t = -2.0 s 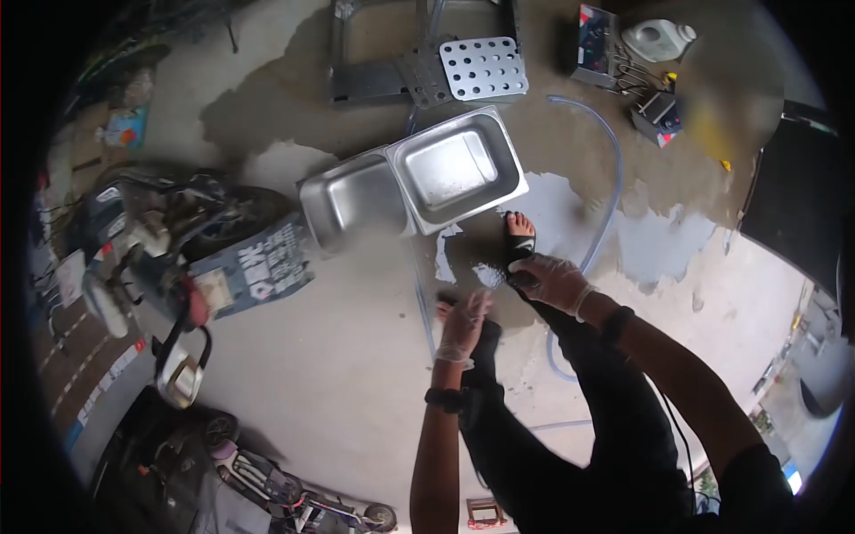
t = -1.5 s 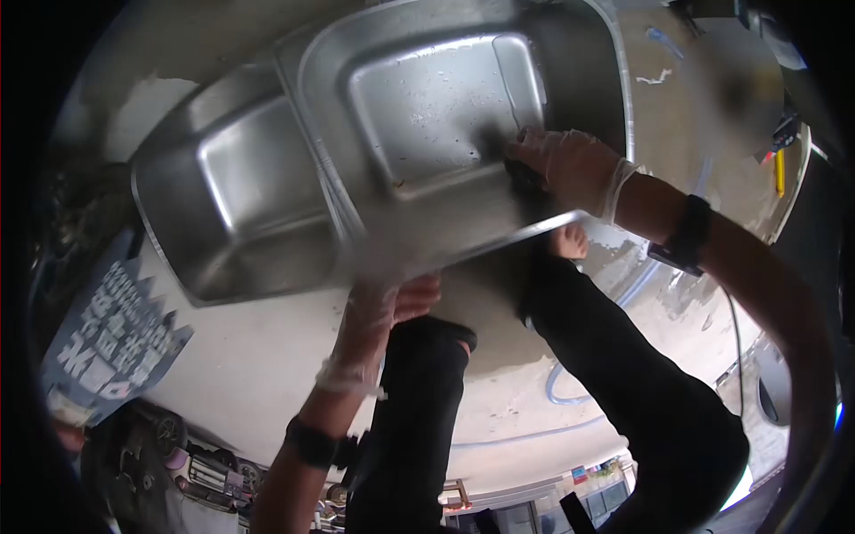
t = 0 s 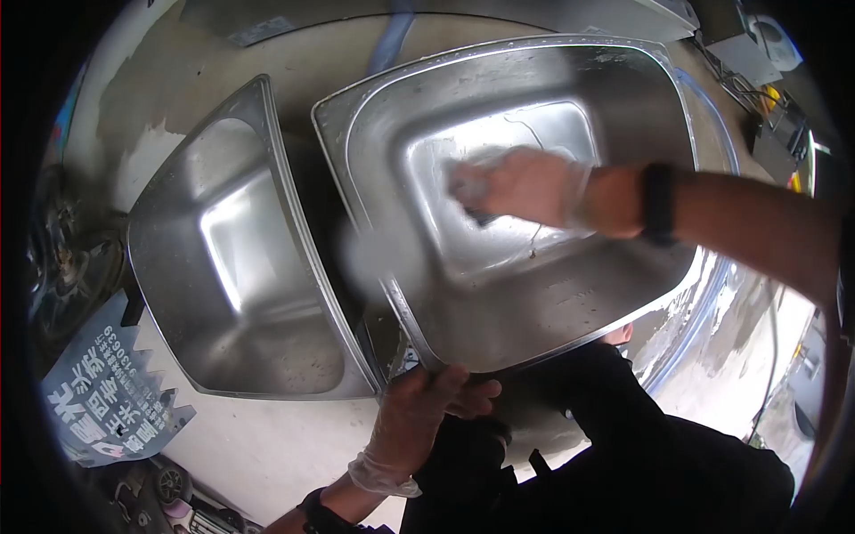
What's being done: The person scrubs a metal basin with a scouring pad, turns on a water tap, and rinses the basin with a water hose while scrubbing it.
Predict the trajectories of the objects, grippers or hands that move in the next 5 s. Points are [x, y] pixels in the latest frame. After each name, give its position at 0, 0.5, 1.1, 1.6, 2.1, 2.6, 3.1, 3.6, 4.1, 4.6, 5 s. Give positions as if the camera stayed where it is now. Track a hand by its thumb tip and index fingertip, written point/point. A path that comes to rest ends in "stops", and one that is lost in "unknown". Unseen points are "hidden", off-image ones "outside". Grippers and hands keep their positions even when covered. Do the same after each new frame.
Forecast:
stainless steel basin: [508, 198] [515, 191] [523, 188] [521, 182] [526, 181] [509, 174] [511, 194] [500, 193] [490, 198] [470, 191] [464, 215]
steel wool scouring pad: [473, 198] [414, 158] [379, 149] [423, 291] [406, 294] [455, 292] [484, 291] [419, 278] [355, 310] [370, 289] [524, 347]
left hand: [460, 372]/[471, 372] [466, 367]/[477, 381] [472, 378]/[482, 381] [492, 391]/[499, 394] [503, 393]/[505, 398] [513, 383]/[504, 380] [500, 403]/[502, 389] [457, 375]/[467, 378] [460, 370]/[469, 370] [450, 363]/[473, 358] [299, 309]/[304, 288]
right hand: [499, 198]/[469, 195] [461, 178]/[437, 155] [383, 148]/[392, 130] [429, 306]/[428, 290] [442, 313]/[423, 298] [380, 323]/[378, 292] [491, 306]/[487, 291] [427, 289]/[430, 281] [366, 330]/[366, 307] [370, 307]/[374, 287] [542, 341]/[538, 323]

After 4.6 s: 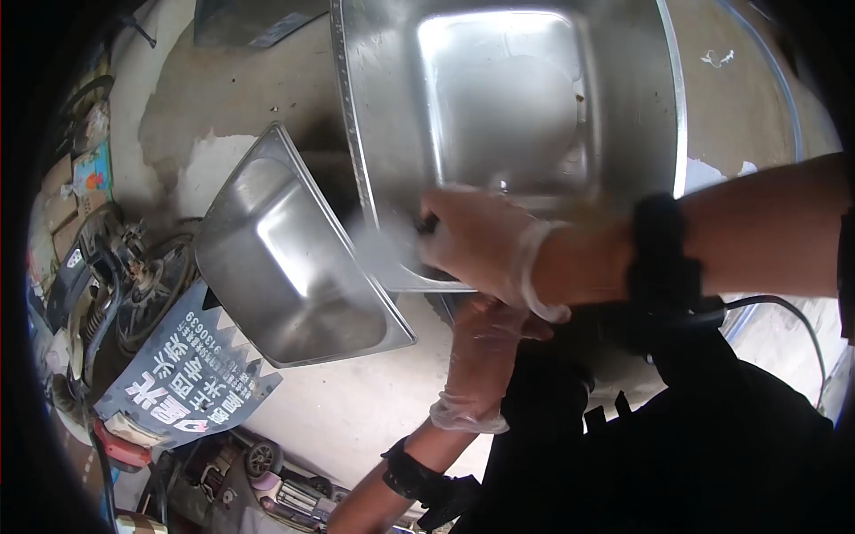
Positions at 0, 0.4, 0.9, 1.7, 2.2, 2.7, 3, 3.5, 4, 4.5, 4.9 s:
stainless steel basin: [508, 117] [516, 146] [568, 125] [414, 152] [374, 219] [365, 181] [328, 123] [304, 63] [365, 124] [344, 116] [338, 111]
steel wool scouring pad: [427, 227] [591, 275] [678, 174] [634, 103] [595, 36] outside [592, 17] [620, 39] outside outside outside
left hand: [509, 290]/[535, 285] [344, 241]/[354, 228] [378, 178]/[339, 145] [234, 209]/[223, 146] [236, 238]/[201, 166] [242, 222]/[218, 124] [234, 192]/[215, 71] [216, 133]/outside [220, 163]/[193, 82] [225, 149]/[194, 77] [228, 167]/[214, 109]
right hand: [428, 243]/[433, 226] [608, 266]/[604, 249] [700, 161]/[693, 141] [663, 117]/[643, 92] [645, 99]/[605, 79] [632, 21]/[597, 1] [651, 41]/[597, 20] [669, 58]/[633, 41] outside outside outside

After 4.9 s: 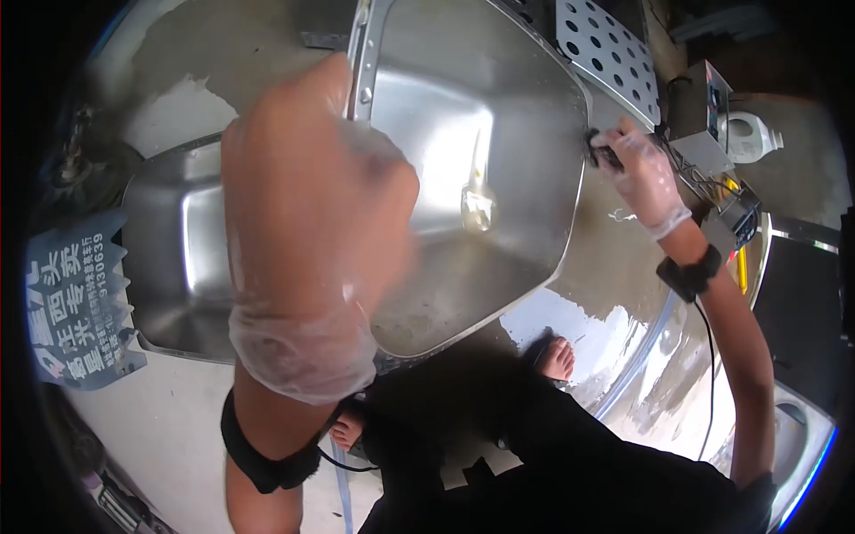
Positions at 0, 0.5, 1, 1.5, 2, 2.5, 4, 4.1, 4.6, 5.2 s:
stainless steel basin: [448, 174] [479, 225] [550, 177] [585, 198] [557, 188] [551, 194] [611, 228] [586, 246] [518, 195] [649, 229]
steel wool scouring pad: [600, 148] [539, 228] [474, 240] [474, 184] [507, 136] [526, 131] [496, 248] [513, 278] [514, 310] [499, 279]
left hand: [355, 145]/[361, 96] [425, 172]/[398, 148] [612, 372]/[522, 337] [645, 335]/[595, 349] [626, 353]/[588, 358] [605, 348]/[568, 368] [657, 387]/[659, 288] [576, 94]/[602, 130] outside/[493, 17] [602, 259]/[673, 171]
right hand: [605, 159]/[600, 139] [550, 246]/[545, 224] [492, 250]/[477, 235] [496, 196]/[489, 181] [535, 156]/[527, 133] [535, 150]/[540, 127] [512, 266]/[508, 257] [518, 277]/[514, 264] [519, 324]/[505, 300] [518, 293]/[505, 272]

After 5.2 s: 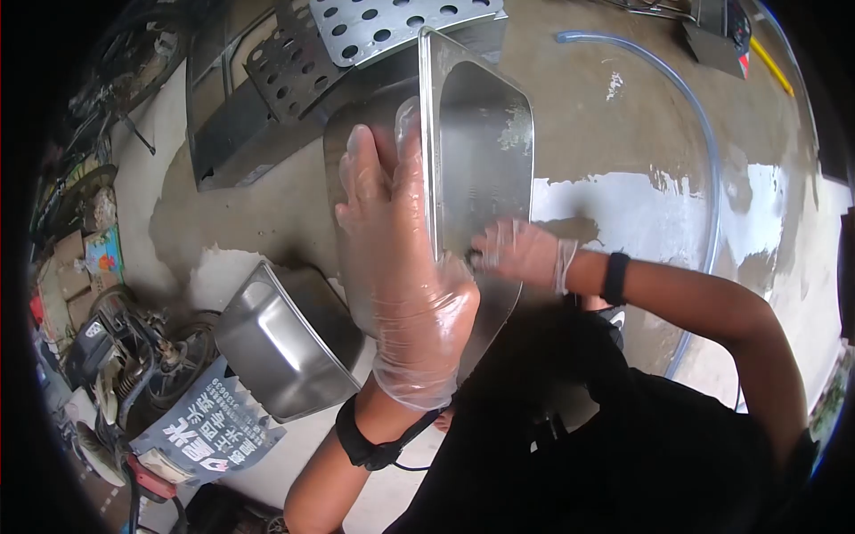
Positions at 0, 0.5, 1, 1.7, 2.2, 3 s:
stainless steel basin: [441, 200] [425, 209] [428, 205] [438, 204] [432, 207] [415, 215]
steel wool scouring pad: [476, 256] [453, 186] [488, 183] [498, 226] [498, 209] [492, 125]
left hand: [415, 262]/[405, 132] [388, 239]/[376, 128] [392, 212]/[387, 113] [401, 201]/[397, 107] [400, 198]/[392, 107] [373, 197]/[367, 108]
right hand: [502, 257]/[477, 247] [485, 209]/[472, 201] [528, 212]/[491, 200] [535, 258]/[500, 250] [535, 212]/[496, 201] [516, 147]/[495, 136]

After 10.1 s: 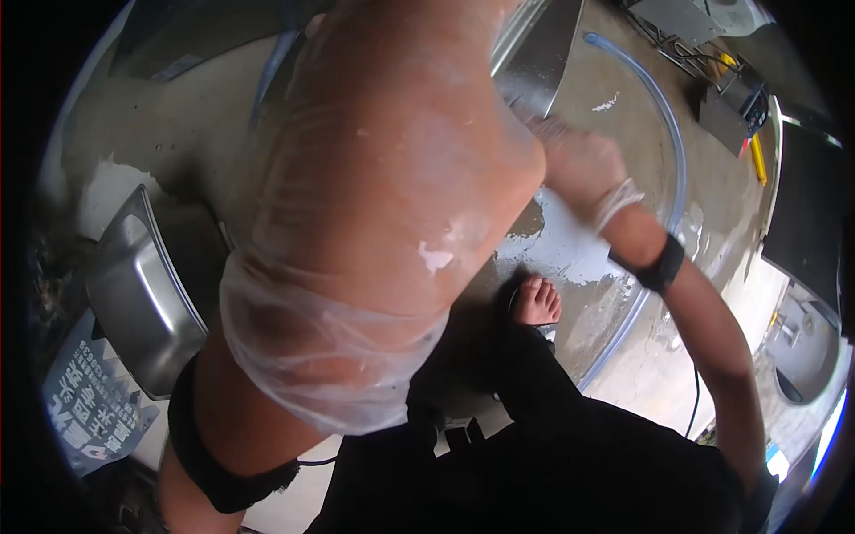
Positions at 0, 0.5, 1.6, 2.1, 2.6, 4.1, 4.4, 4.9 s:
stainless steel basin: hidden hidden [537, 63] [208, 142] hidden [328, 205] [315, 237] [315, 237]
steel wool scouring pad: hidden [573, 115] [650, 98] stops
right hand: [529, 169]/[511, 127] [581, 135]/[578, 98] [577, 120]/[569, 121] [501, 116]/[484, 131] unknown

